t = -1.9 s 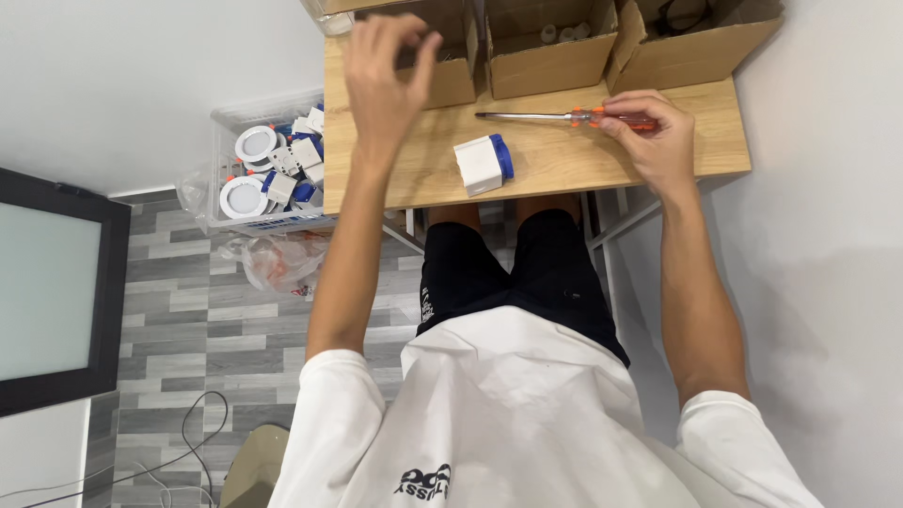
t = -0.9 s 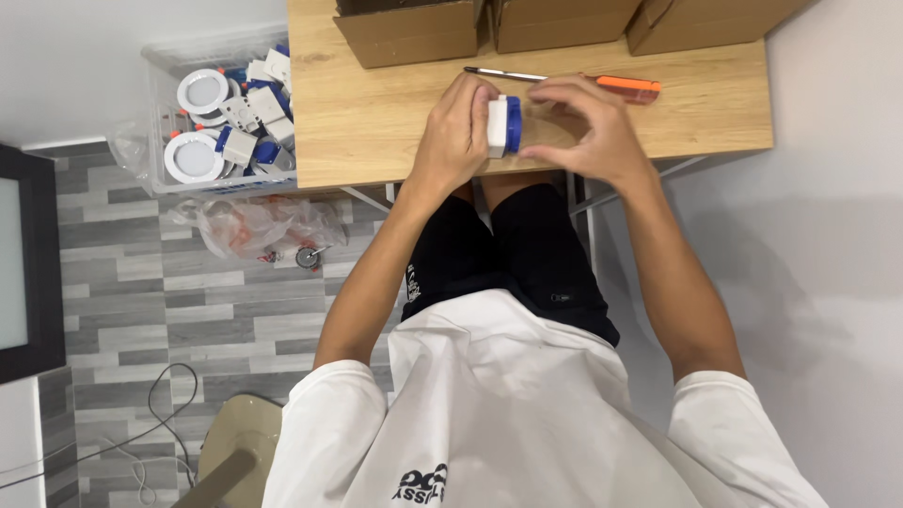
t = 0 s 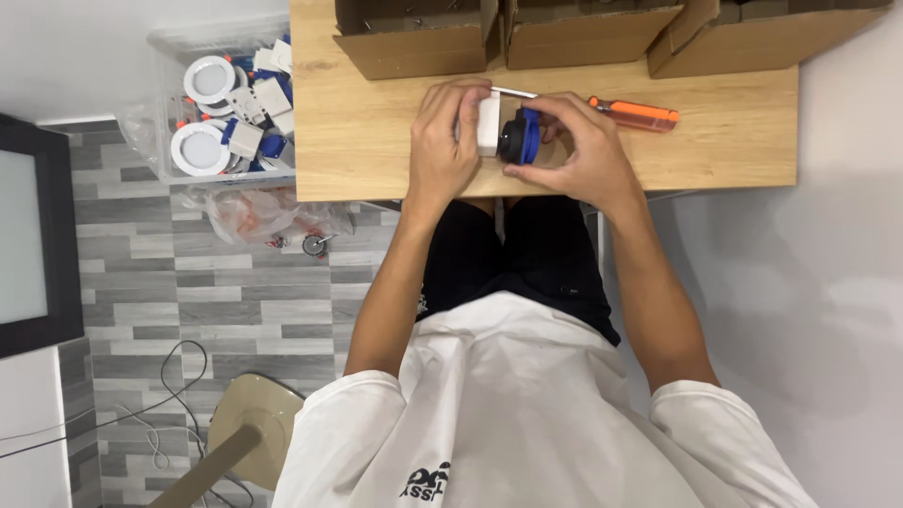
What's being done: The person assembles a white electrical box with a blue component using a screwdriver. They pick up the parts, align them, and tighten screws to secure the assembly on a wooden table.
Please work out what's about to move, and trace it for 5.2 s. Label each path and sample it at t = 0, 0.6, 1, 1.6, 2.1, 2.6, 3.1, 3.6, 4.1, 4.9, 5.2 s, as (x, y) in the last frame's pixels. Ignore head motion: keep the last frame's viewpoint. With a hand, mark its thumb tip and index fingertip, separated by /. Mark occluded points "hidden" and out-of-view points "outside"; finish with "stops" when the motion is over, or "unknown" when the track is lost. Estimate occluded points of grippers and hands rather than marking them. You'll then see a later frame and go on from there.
orange-handled screwdriver: (593, 106) (593, 106) (593, 106) (593, 106) (593, 106) (593, 106) (591, 110) (615, 170) (572, 285) (551, 285) (547, 295)
blue and black socket with flip lid: (521, 137) (517, 221) (503, 259) (505, 245) (470, 228) (468, 231) (483, 242) (497, 235) (506, 230) (504, 242) (502, 243)
thin black gasket: hidden (515, 222) (500, 270) (512, 248) (535, 262) hidden hidden hidden hidden hidden hidden
left hand: (473, 97)/(489, 92) (475, 227)/(492, 206) (470, 244)/(509, 228) (479, 239)/(502, 215) (447, 228)/(469, 213) (447, 242)/(466, 216) (450, 249)/(466, 231) (496, 271)/(482, 204) (529, 264)/(497, 206) (517, 246)/(518, 211) (513, 249)/(516, 216)
right hand: (504, 171)/(523, 105) (501, 265)/(524, 193) (489, 308)/(509, 235) (524, 231)/(518, 227) (571, 243)/(566, 250) unknown

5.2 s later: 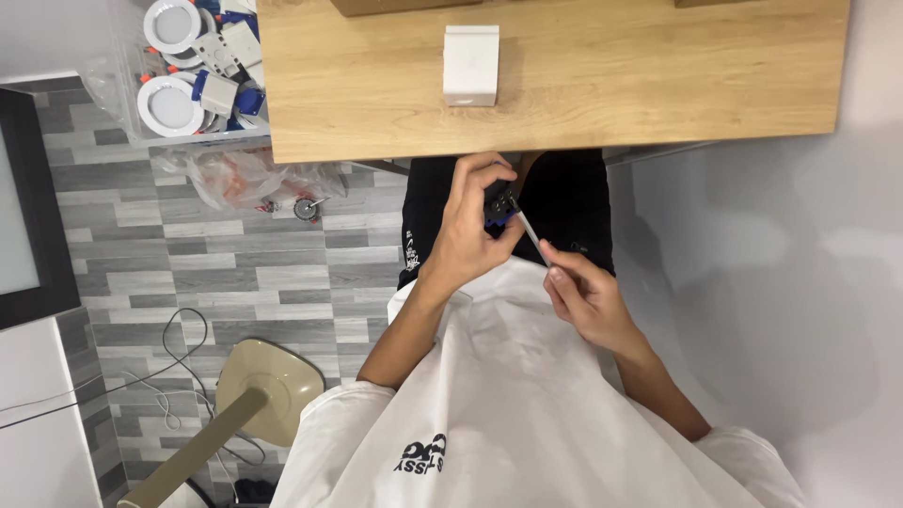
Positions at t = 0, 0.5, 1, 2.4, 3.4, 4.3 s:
orange-handled screwdriver: (547, 260) (545, 254) (547, 255) (532, 266) (649, 134) (666, 87)
blue and black socket with flip lid: (498, 205) (492, 200) (495, 204) (487, 211) (462, 214) (478, 220)
left hand: (511, 211)/(514, 173) (503, 207)/(505, 168) (506, 210)/(509, 174) (504, 213)/(499, 182) (485, 237)/(469, 179) (454, 205)/(489, 195)
right hand: (556, 273)/(539, 246) (555, 271)/(539, 244) (555, 269)/(538, 244) (540, 281)/(521, 258) (648, 134)/(628, 121) (533, 208)/(539, 179)

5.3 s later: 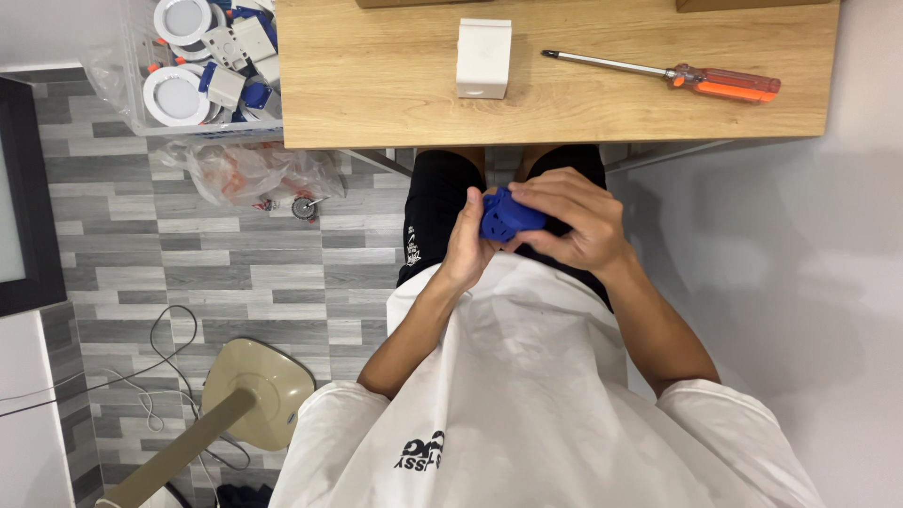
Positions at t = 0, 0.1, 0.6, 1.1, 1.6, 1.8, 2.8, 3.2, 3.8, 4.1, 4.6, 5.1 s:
left hand: (470, 193)/(519, 207) (473, 193)/(524, 210) (486, 197)/(535, 218) (482, 190)/(520, 198) (478, 194)/(519, 202) (481, 194)/(521, 199) (483, 213)/(511, 184) (522, 244)/(509, 180) (498, 219)/(500, 174) (491, 210)/(504, 182) (508, 230)/(502, 177) (512, 226)/(504, 182)
right hand: (517, 231)/(514, 195) (531, 218)/(518, 192) (566, 173)/(553, 205) (497, 250)/(515, 189) (494, 248)/(509, 199) (496, 248)/(511, 199) (525, 229)/(537, 181) (532, 221)/(533, 181) (540, 210)/(534, 184) (535, 218)/(532, 183) (536, 221)/(536, 186) (547, 211)/(538, 176)

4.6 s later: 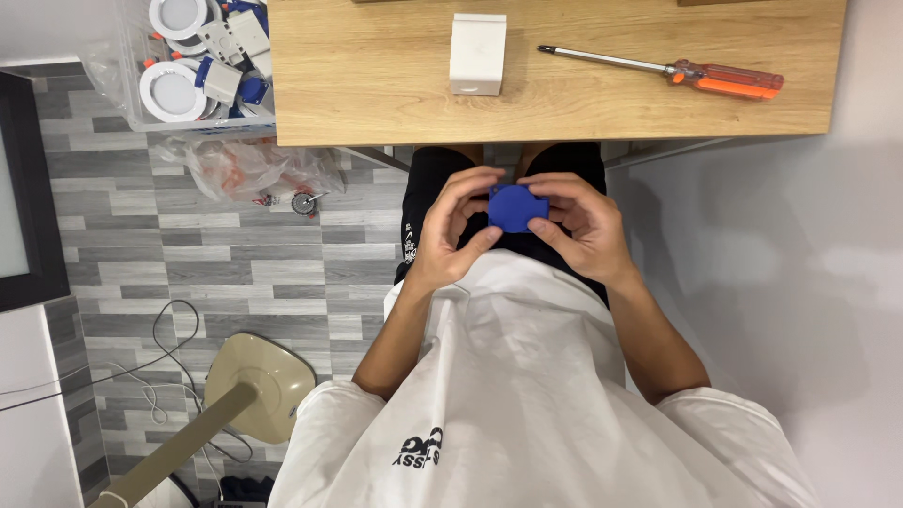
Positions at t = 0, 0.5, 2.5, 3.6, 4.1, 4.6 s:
white electrical box housing: (477, 54) (477, 54) (477, 54) (505, 61) (506, 69) (520, 66)
left hand: (504, 229)/(497, 175) (507, 225)/(499, 180) outside (531, 118)/outside (502, 90)/(496, 20) (516, 111)/(495, 10)
right hand: (532, 219)/(532, 184) (544, 210)/(534, 173) (518, 113)/(523, 95) (508, 101)/(536, 6) (508, 119)/(538, 11) (519, 115)/(546, 15)

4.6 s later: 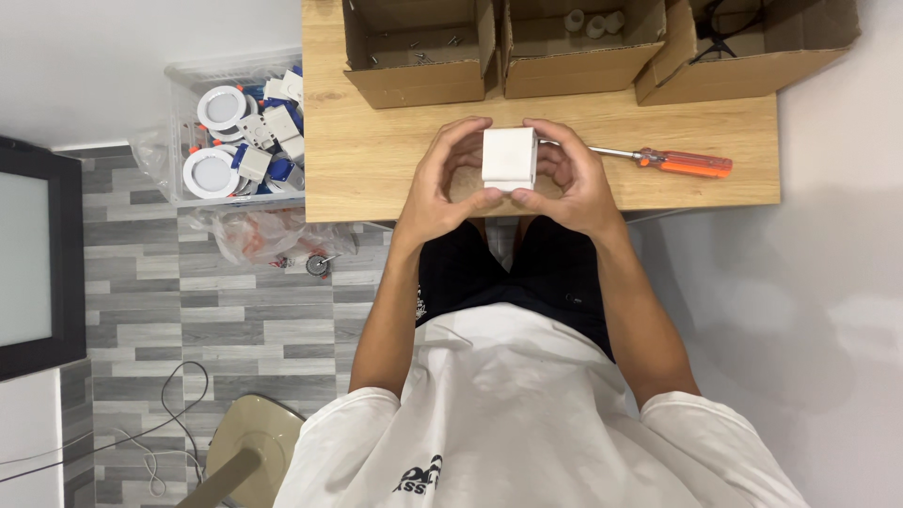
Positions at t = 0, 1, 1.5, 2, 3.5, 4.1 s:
left hand: (507, 196)/(486, 121) (499, 197)/(485, 125) (491, 182)/(475, 116) (501, 190)/(485, 122) (505, 199)/(483, 121) (496, 191)/(479, 120)
right hand: (510, 197)/(528, 121) (516, 182)/(525, 116) (524, 169)/(531, 121) (506, 190)/(523, 133) (506, 201)/(536, 133) (497, 202)/(522, 134)

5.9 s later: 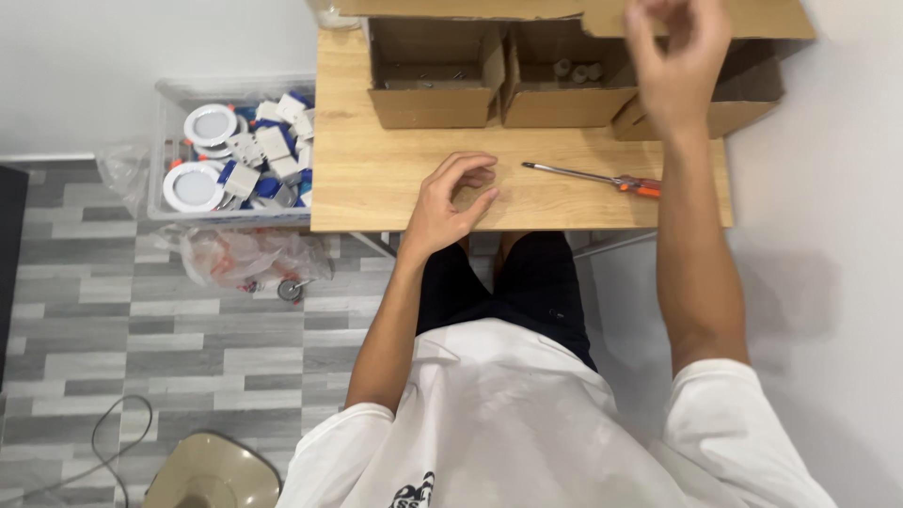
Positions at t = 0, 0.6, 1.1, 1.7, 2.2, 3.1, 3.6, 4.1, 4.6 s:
assembled white box with blue socket: (238, 179) (238, 179) (238, 179) (227, 173) (221, 150) (478, 182) (482, 190) stops
left hand: (495, 190)/(495, 164) (482, 190)/(483, 164) (208, 133)/(190, 121) (244, 173)/(209, 156) (244, 160)/(212, 137) (503, 207)/(488, 157) (499, 190)/(507, 167) (499, 196)/(503, 164) (496, 197)/(490, 172)
right hand: (619, 30)/(629, 41) (495, 180)/(502, 181) (492, 177)/(495, 182) (478, 174)/(482, 176) (480, 173)/(486, 175) (491, 211)/(496, 151) (491, 215)/(495, 166) stops

